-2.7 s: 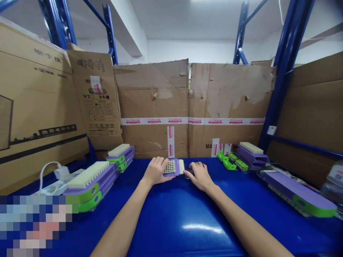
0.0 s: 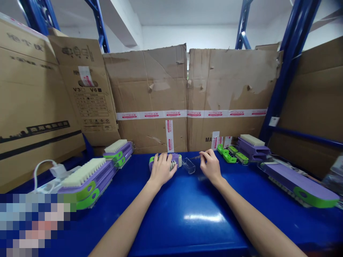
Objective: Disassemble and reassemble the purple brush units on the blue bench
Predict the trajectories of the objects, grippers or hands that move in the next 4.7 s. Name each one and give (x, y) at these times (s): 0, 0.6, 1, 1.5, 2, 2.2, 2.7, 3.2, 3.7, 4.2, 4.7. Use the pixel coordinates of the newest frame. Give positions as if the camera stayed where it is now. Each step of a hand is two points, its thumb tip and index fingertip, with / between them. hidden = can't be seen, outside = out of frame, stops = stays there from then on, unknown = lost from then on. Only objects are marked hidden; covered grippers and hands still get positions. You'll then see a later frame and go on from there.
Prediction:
thin metal screwdriver: (197, 157) (193, 151) (198, 153) (196, 155) (196, 155) (196, 155) (194, 155) (194, 156) (194, 156) (194, 157) (193, 160)
left hand: (176, 163)/(172, 156) (183, 159)/(178, 149) (180, 160)/(177, 153) (180, 159)/(179, 153) (181, 160)/(180, 154) (180, 160)/(180, 154) stops
right hand: (202, 154)/(198, 153) (198, 146)/(194, 147) (206, 149)/(202, 149) (204, 153)/(199, 152) (203, 154)/(198, 153) (203, 154)/(199, 153) (201, 155)/(198, 154) (201, 156)/(197, 155) (202, 156)/(198, 155) (201, 157)/(197, 156) (198, 161)/(199, 165)

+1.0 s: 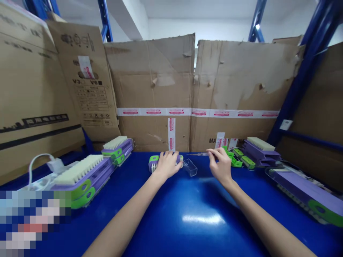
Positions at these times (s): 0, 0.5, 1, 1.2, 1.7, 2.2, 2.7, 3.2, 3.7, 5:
thin metal screwdriver: (201, 154) (199, 157) (199, 157) (199, 157) (197, 157) (197, 158) (197, 158) (197, 159) (196, 162) (189, 165)
right hand: (210, 151)/(206, 151) (208, 155)/(202, 154) (207, 157)/(202, 155) (207, 156)/(202, 155) (205, 158)/(201, 156) (204, 159)/(201, 157) (205, 158)/(201, 157) (205, 159)/(200, 158) (201, 164)/(201, 168) (193, 170)/(190, 160)

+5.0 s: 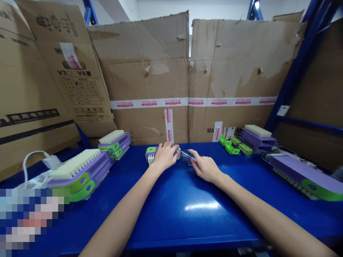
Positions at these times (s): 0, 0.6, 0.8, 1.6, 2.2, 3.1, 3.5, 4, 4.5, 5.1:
purple scrub brush with green end: (162, 155) (161, 156) (160, 156) (157, 157) (155, 158) (158, 156) stops
thin metal screwdriver: (188, 156) (189, 156) (187, 157) (200, 150) (198, 154) (198, 155) (198, 155) hidden hidden hidden
small cream sponge brush head: (178, 153) (178, 155) (177, 155) (174, 151) (174, 151) (176, 151) (179, 149) (189, 152) (188, 153) (189, 155)
left hand: (178, 152)/(178, 146) (178, 152)/(178, 148) (178, 152)/(177, 148) (176, 150)/(174, 148) (176, 150)/(174, 148) (178, 150)/(179, 148) (181, 146)/(180, 145) (186, 147)/(184, 147) (177, 148)/(170, 148) (179, 155)/(173, 147)
right hand: (192, 160)/(189, 151) (192, 160)/(190, 149) (191, 161)/(189, 151) (202, 153)/(202, 144) (201, 157)/(202, 152) (196, 155)/(195, 153) (194, 156)/(192, 151) (191, 156)/(189, 150) (191, 156)/(191, 156) (190, 160)/(191, 158)

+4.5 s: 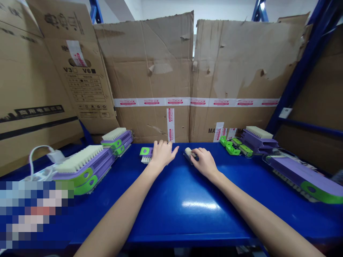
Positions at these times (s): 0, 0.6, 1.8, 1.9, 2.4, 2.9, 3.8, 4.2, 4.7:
purple scrub brush with green end: (156, 155) (159, 154) (165, 150) (165, 150) (165, 150) (165, 150) (165, 151) (166, 153) (168, 154)
left hand: (178, 147)/(171, 146) (180, 154)/(174, 145) (177, 154)/(170, 141) (176, 154)/(170, 141) (177, 153)/(170, 141) (177, 153)/(171, 139) (173, 148)/(164, 145) (176, 151)/(166, 148) (179, 157)/(169, 149)

